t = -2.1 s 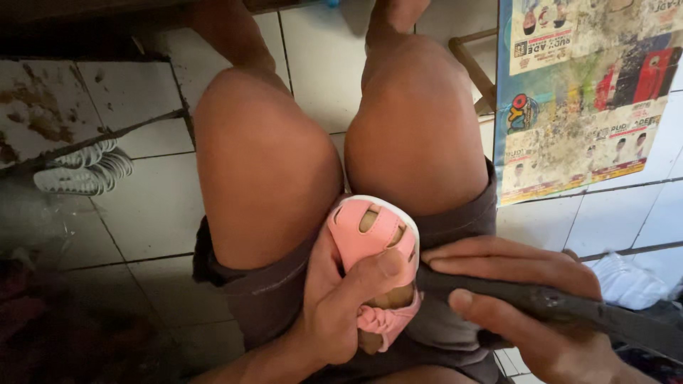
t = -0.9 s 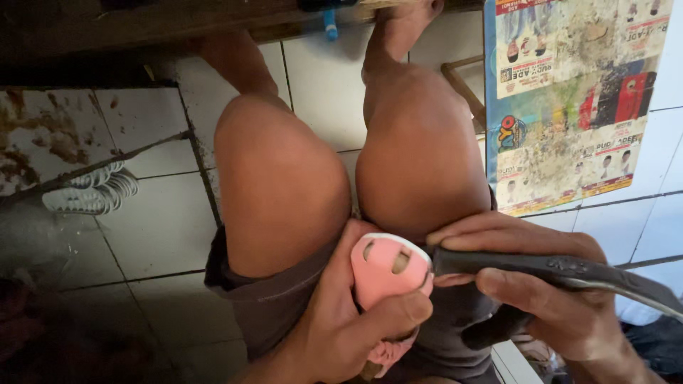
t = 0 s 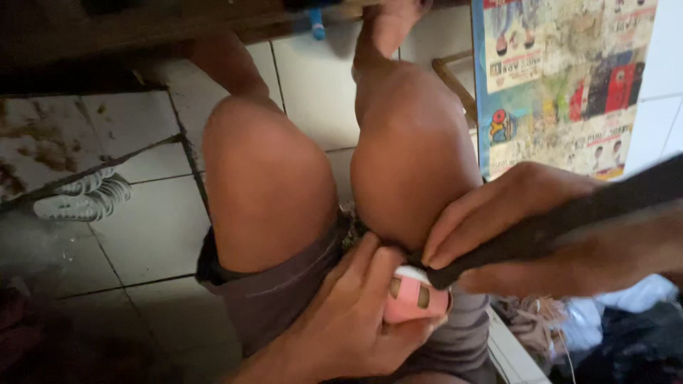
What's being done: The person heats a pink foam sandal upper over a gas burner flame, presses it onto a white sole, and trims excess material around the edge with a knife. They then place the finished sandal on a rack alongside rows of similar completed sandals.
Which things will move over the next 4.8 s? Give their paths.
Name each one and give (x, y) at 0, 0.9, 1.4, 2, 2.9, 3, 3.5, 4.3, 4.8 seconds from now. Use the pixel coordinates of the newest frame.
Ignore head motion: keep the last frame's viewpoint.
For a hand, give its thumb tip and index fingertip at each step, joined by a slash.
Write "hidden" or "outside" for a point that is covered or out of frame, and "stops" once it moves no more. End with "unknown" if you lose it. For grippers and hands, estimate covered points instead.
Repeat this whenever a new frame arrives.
black metal cobbler's hammer: (566, 226) (553, 350) (551, 338) (548, 307) (586, 288) (587, 301) (543, 314) (534, 275) (553, 308)
pink sandal with white sole: (414, 299) (354, 241) (345, 232) (345, 246) (371, 258) (363, 283) (357, 273) (362, 273) (368, 278)
left hand: (431, 317)/(402, 259) (359, 226)/(315, 170) (381, 223)/(273, 176) (395, 258)/(274, 197) (416, 309)/(323, 195) (384, 321)/(312, 193) (366, 285)/(337, 201) (391, 302)/(376, 216) (373, 293)/(373, 208)
right hand: (463, 291)/(430, 275) (504, 308)/(457, 273) (472, 304)/(443, 261) (480, 291)/(445, 254) (488, 287)/(454, 249) (510, 292)/(464, 256) (457, 294)/(441, 258) (454, 282)/(429, 246) (462, 306)/(437, 268)

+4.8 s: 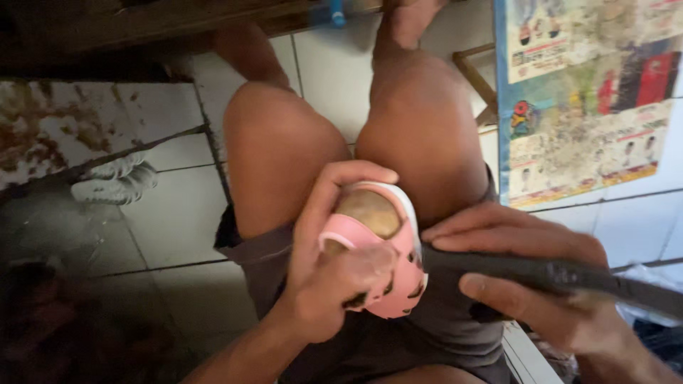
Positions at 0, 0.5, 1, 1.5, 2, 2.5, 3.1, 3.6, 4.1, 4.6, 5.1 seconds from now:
black metal cobbler's hammer: (560, 277) (557, 257) (570, 131) (557, 140) stops
pink sandal with white sole: (376, 247) (378, 250) (428, 270) (469, 259) (487, 306) (457, 353) (512, 220) (500, 220) (515, 268) (469, 265) (470, 299)
left hand: (380, 260)/(383, 182) (402, 283)/(404, 206) (466, 365)/(424, 189) (521, 340)/(474, 181) (521, 381)/(519, 225) outside/(508, 318) (516, 250)/(515, 148) (504, 265)/(511, 186) (519, 327)/(558, 251) (434, 303)/(472, 227) (509, 376)/(447, 305)
right hand: (470, 282)/(446, 244) (470, 265)/(444, 225) (542, 125)/(534, 104) (511, 179)/(543, 116) (464, 350)/(537, 253) outside/(454, 263) (501, 278)/(615, 267) (503, 232)/(521, 156) (514, 275)/(517, 196) (444, 300)/(491, 216) (447, 278)/(518, 254)

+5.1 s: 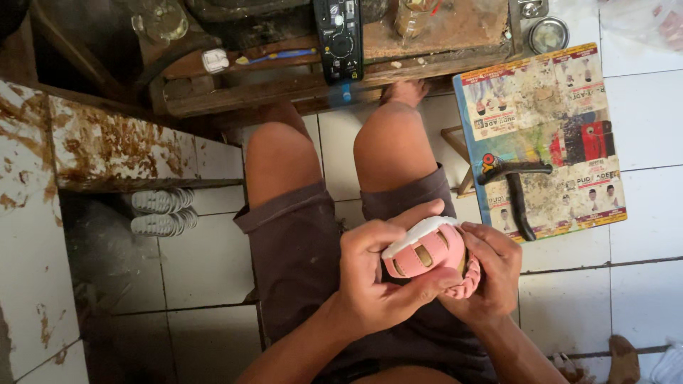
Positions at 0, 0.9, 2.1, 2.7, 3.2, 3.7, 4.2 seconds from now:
pink sandal with white sole: (429, 256) (530, 106) (334, 149) (290, 256) outside hidden outside
left hand: (446, 283)/(401, 234) (348, 174)/(339, 141) (385, 176)/(321, 111) (341, 262)/(294, 168) (187, 334)/(114, 254) outside outside
right hand: (423, 265)/(467, 232) (508, 126)/(538, 132) (384, 220)/(403, 157) (375, 219)/(331, 184) (211, 268)/(183, 238) (200, 235)/(195, 226) (228, 237)/(208, 224)

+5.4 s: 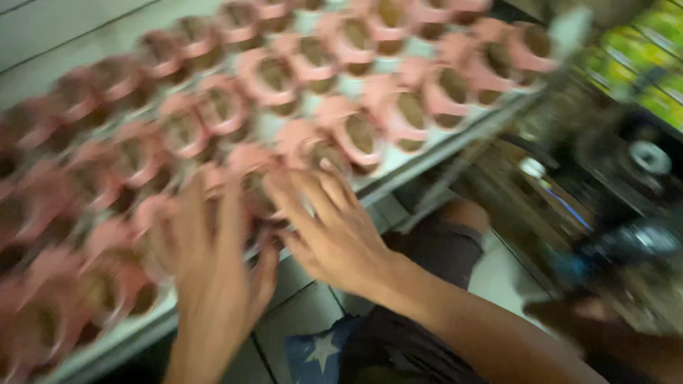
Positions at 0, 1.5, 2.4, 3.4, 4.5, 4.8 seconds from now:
pink sandal with white sole: (526, 51) (498, 58) outside outside outside outside
pink sandal with white sole: (256, 181) (272, 166) stops
brown wooden shoe last: hidden (482, 120) (610, 148) (666, 116) (485, 90) (488, 80)
left hand: (273, 242)/(237, 186) (505, 103)/(493, 40) outside outside (476, 73)/(464, 30) (459, 29)/(453, 12)
right hand: (291, 232)/(282, 166) (501, 95)/(511, 68) outside outside (512, 36)/(519, 11) (526, 40)/(534, 9)

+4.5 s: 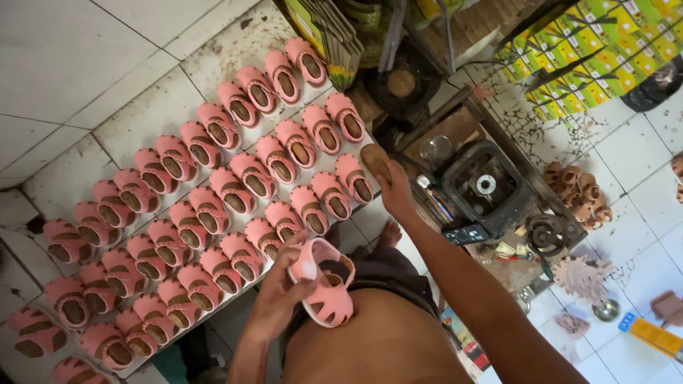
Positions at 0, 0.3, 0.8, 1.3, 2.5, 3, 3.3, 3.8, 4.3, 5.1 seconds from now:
pink sandal with white sole: (323, 281) (321, 278) (378, 255) (392, 258) (399, 265) hidden hidden hidden hidden hidden
pink sandal with white sole: (354, 178) (354, 178) (354, 178) (354, 178) (362, 183) (372, 187) (419, 254) (392, 279) (407, 309) (378, 302)
brown wooden shoe last: (362, 189) (362, 189) (362, 189) (362, 189) hidden hidden (390, 253) (380, 252) (393, 290) (380, 282)
left hand: (311, 286)/(310, 261) (304, 274)/(309, 246) (368, 230)/(372, 229) (384, 244)/(390, 235) (375, 188)/(354, 188) (361, 202)/(352, 194) (377, 267)/(381, 222) (373, 224)/(381, 209) (387, 264)/(395, 259) (373, 267)/(378, 259)
right hand: (373, 168)/(380, 147) (374, 183)/(382, 159) (392, 260)/(393, 254) (400, 255)/(411, 253) (455, 249)/(442, 234) (627, 226)/(612, 214) (430, 216)/(393, 222) (401, 259)/(393, 236) (415, 293)/(414, 282) (391, 300)/(401, 301)

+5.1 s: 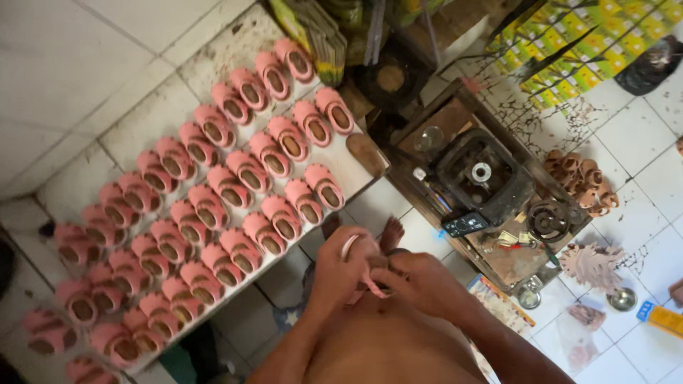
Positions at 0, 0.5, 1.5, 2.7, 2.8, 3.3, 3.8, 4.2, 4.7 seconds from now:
pink sandal with white sole: (363, 272) (299, 256) (305, 243) (369, 256) (379, 258) (664, 166) hidden hidden hidden
pink sandal with white sole: (324, 187) (324, 187) (324, 187) (324, 187) (324, 187) (321, 185) (315, 182) (340, 217) (327, 240)
brown wooden shoe last: (370, 261) (370, 225) (346, 166) stops
left hand: (361, 244)/(367, 237) (290, 217)/(304, 216) (272, 201)/(307, 206) (357, 191)/(381, 201) (353, 187)/(357, 195) (333, 188)/(317, 173) (298, 170)/(302, 159) (342, 181)/(343, 174) (324, 206)/(327, 199)
right hand: (380, 276)/(391, 278) (400, 247)/(377, 208) (345, 184)/(353, 173) (384, 226)/(371, 211) (395, 232)/(382, 216) (646, 230)/(640, 206) (492, 180)/(491, 160) (356, 215)/(349, 203) (354, 266)/(347, 245)

